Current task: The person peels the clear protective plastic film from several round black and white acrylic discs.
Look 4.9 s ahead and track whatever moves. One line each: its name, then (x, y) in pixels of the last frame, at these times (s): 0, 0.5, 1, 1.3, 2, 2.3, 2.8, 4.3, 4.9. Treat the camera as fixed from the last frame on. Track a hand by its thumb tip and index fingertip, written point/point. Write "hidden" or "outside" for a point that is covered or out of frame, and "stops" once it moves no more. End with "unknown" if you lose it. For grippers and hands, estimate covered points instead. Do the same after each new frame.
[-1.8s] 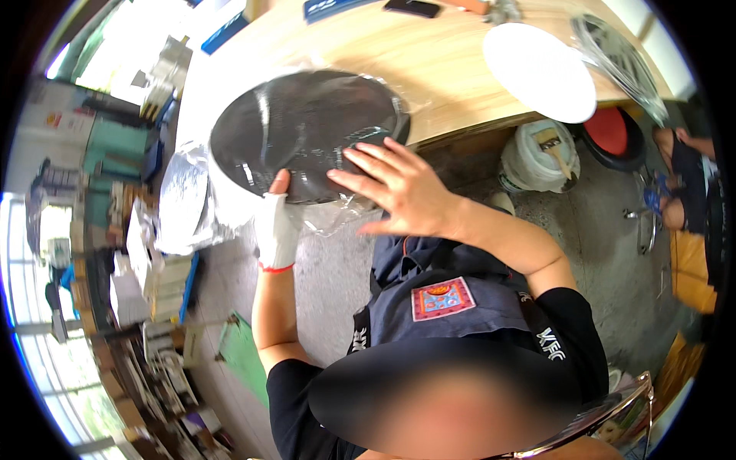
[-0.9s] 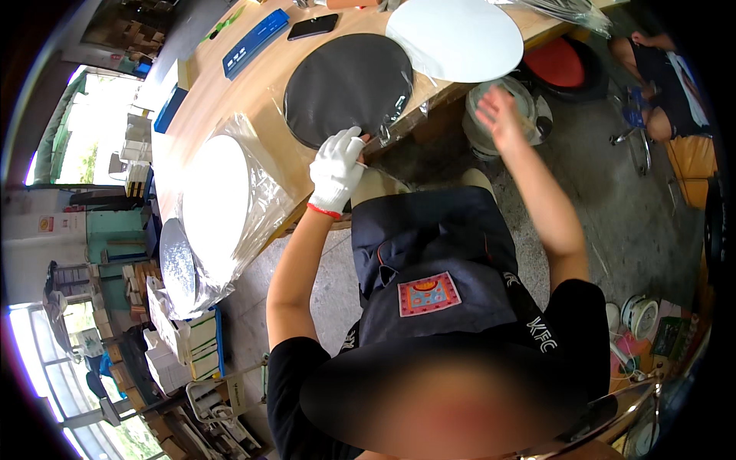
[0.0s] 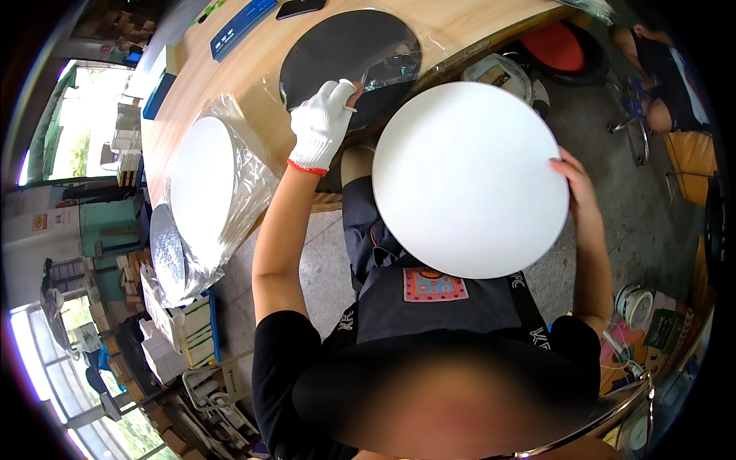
black round acrylic disc: (351, 67) (351, 67) (351, 67) (351, 67) (351, 67) (351, 67) (351, 67) (351, 67) (337, 48)
white round acrylic disc: (470, 179) (458, 176) (443, 169) (432, 150) (419, 124) (404, 126) (385, 116) (369, 90) (376, 48)
clear plastic sleeve: (355, 71) (352, 78) (355, 77) (353, 81) (339, 89) (344, 91) (347, 85) (362, 53) (377, 55)
left hand: (358, 95)/(353, 92) (340, 144)/(343, 127) (331, 144)/(325, 144) (331, 153)/(326, 149) (349, 175)/(344, 178) (372, 182)/(354, 164) (401, 100)/(396, 90) (399, 97)/(392, 85) (361, 119)/(355, 117)
right hand: (552, 163)/(538, 145) (538, 169)/(527, 157) (524, 164)/(513, 151) (514, 165)/(508, 158) (488, 168)/(486, 165) (463, 163)/(464, 149) (454, 147)/(453, 138) (420, 130)/(422, 121) (414, 80)/(411, 80)

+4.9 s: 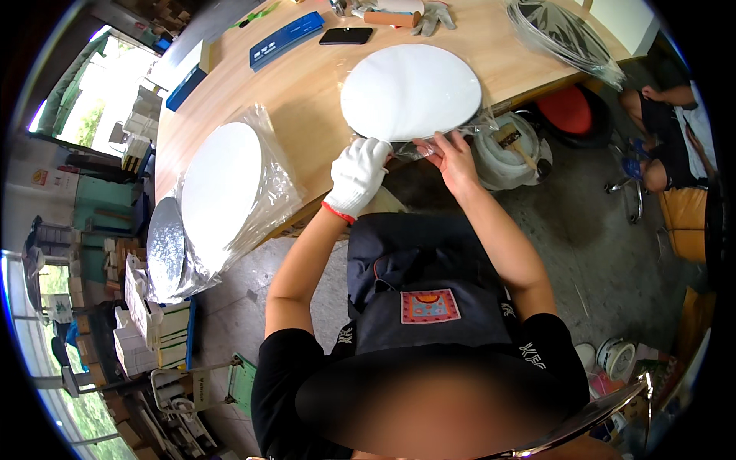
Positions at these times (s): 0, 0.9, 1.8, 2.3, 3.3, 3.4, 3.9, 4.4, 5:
black round acrylic disc: (364, 89) (368, 59) (403, 101) (407, 101) (414, 106) stops
clear plastic sleeve: (413, 100) (366, 67) (403, 109) (407, 111) (417, 114) (417, 114) (415, 118) (414, 121) (419, 116)
left hand: (386, 157)/(381, 155) (344, 107)/(343, 99) (368, 158)/(375, 144) (390, 126)/(386, 114) (394, 196)/(396, 165) (389, 207)/(399, 175) (360, 181)/(354, 184) (359, 178)/(353, 186) (409, 177)/(408, 145)
right hand: (439, 129)/(435, 128) (451, 127)/(454, 117) (386, 157)/(395, 156) (423, 180)/(418, 179) (462, 189)/(457, 145) (476, 175)/(463, 126) (495, 142)/(504, 142) (493, 137)/(500, 141) (439, 151)/(431, 152)

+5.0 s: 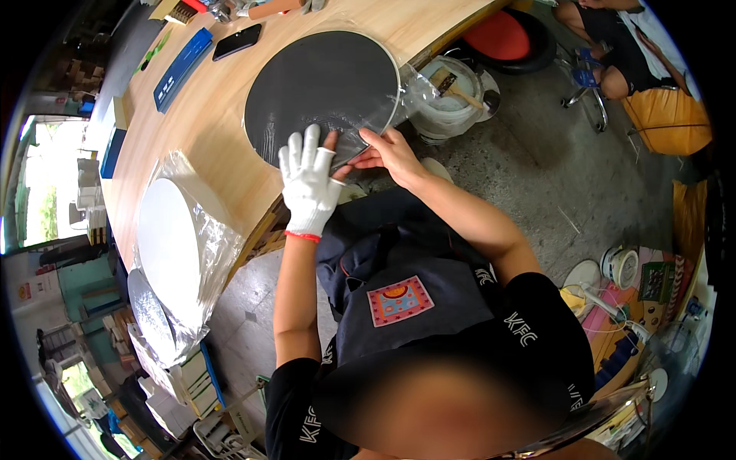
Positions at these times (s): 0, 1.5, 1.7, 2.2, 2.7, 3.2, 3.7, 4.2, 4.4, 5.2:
white round acrylic disc: hidden (173, 239) (173, 236) (188, 217) (184, 212) (187, 215) stops
clear plastic sleeve: (329, 103) (175, 240) (175, 236) (190, 216) (186, 213) (189, 217) (188, 216) (183, 225) (191, 216) (193, 219)
left hand: (342, 168)/(329, 137) (187, 258)/(180, 246) (187, 245)/(176, 230) (195, 214)/(179, 195) (193, 209)/(180, 193) (194, 213)/(178, 197) (195, 216)/(178, 200) stops
right hand: (364, 130)/(358, 133) (235, 177)/(227, 171) (214, 198)/(211, 182) (228, 165)/(230, 159) (225, 160)/(225, 145) (233, 159)/(233, 155) (237, 166)/(240, 162) (237, 181)/(231, 178) (239, 212)/(204, 194) (217, 264)/(193, 250)

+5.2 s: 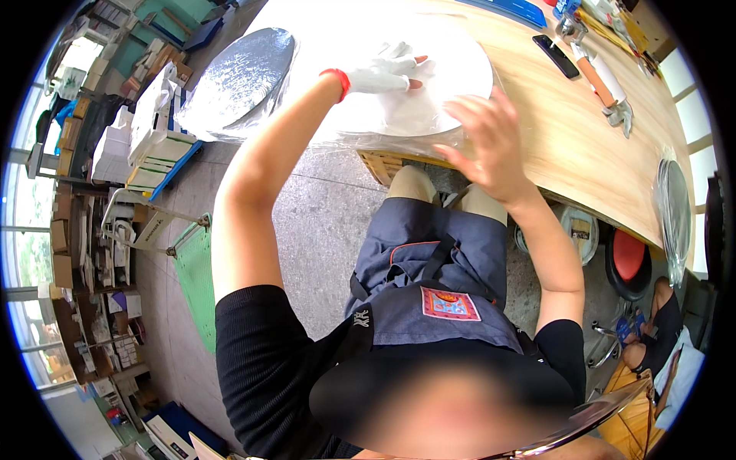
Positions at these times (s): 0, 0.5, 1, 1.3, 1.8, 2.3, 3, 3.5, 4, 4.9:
white round acrylic disc: (412, 78) (411, 73) (409, 75) (414, 77) (423, 78) (421, 77) (423, 87) (430, 117) (434, 104) (405, 77)
clear plastic sleeve: (414, 83) (412, 77) (409, 80) (414, 83) (427, 84) (426, 84) (427, 91) (434, 113) (436, 101) (408, 73)
left hand: (413, 86)/(423, 59) (407, 90)/(418, 62) (404, 87)/(418, 61) (410, 89)/(417, 60) (415, 145)/(438, 118) (403, 136)/(417, 114) (356, 44)/(358, 32) (352, 34)/(345, 21) (409, 61)/(413, 44) (439, 112)/(450, 84)
right hand: (435, 147)/(441, 113) (411, 150)/(398, 141) (351, 139)/(357, 130) (376, 182)/(364, 176) (451, 155)/(452, 149) (433, 139)/(430, 126) (457, 156)/(453, 142) (497, 172)/(491, 159) (497, 141)/(484, 152) (478, 65)/(478, 80)

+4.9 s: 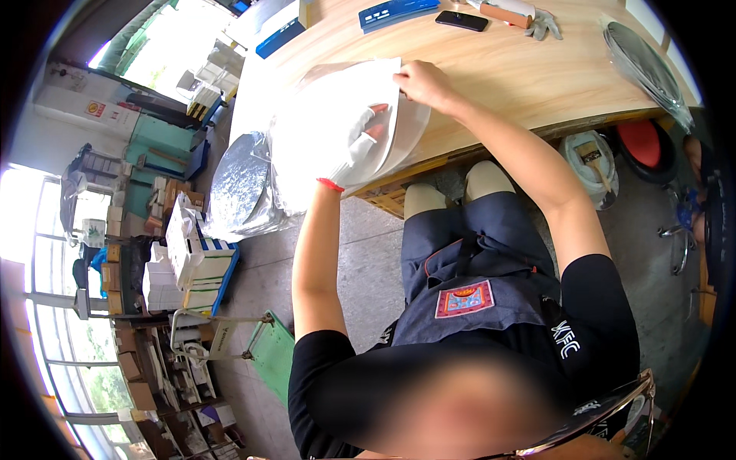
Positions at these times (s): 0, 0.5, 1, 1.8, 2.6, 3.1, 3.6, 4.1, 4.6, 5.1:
left hand: (385, 132)/(382, 107) (394, 156)/(385, 108) (377, 135)/(373, 106) (389, 149)/(378, 123) (389, 155)/(379, 131) (388, 152)/(376, 128) (389, 151)/(374, 128) (379, 141)/(377, 117) (370, 139)/(377, 126) (378, 144)/(380, 130)
right hand: (394, 78)/(404, 88) (405, 75)/(407, 93) (405, 76)/(408, 96) (410, 79)/(407, 98) (410, 83)/(406, 98) (395, 116)/(403, 126) (389, 112)/(396, 126) (391, 111)/(395, 126) (421, 139)/(407, 126) (413, 132)/(402, 125)

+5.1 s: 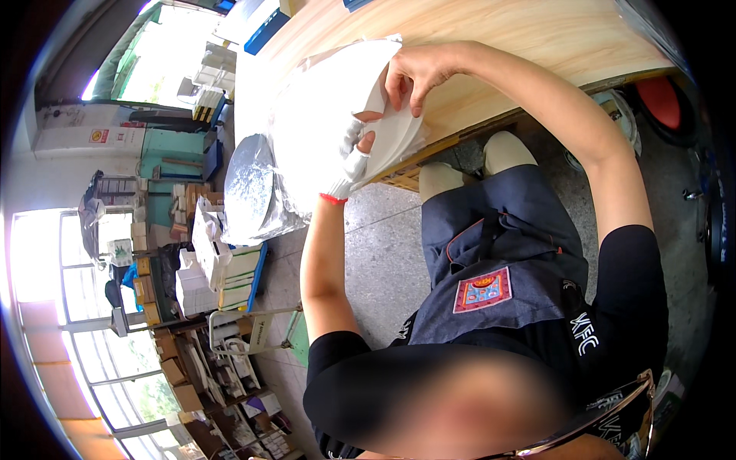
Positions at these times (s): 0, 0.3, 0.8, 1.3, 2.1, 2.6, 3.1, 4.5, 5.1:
left hand: (377, 135)/(378, 117) (384, 141)/(374, 120) (354, 139)/(361, 122) (356, 141)/(358, 127) (355, 138)/(360, 122) (372, 146)/(369, 129) (358, 140)/(362, 124) (374, 147)/(371, 129) (372, 147)/(374, 131)
right hand: (415, 114)/(402, 108) (386, 107)/(390, 96) (423, 136)/(411, 122) (406, 118)/(400, 113) (418, 133)/(406, 121) (381, 116)/(385, 105) (417, 135)/(410, 121) (393, 116)/(391, 107) (388, 115)/(393, 107)

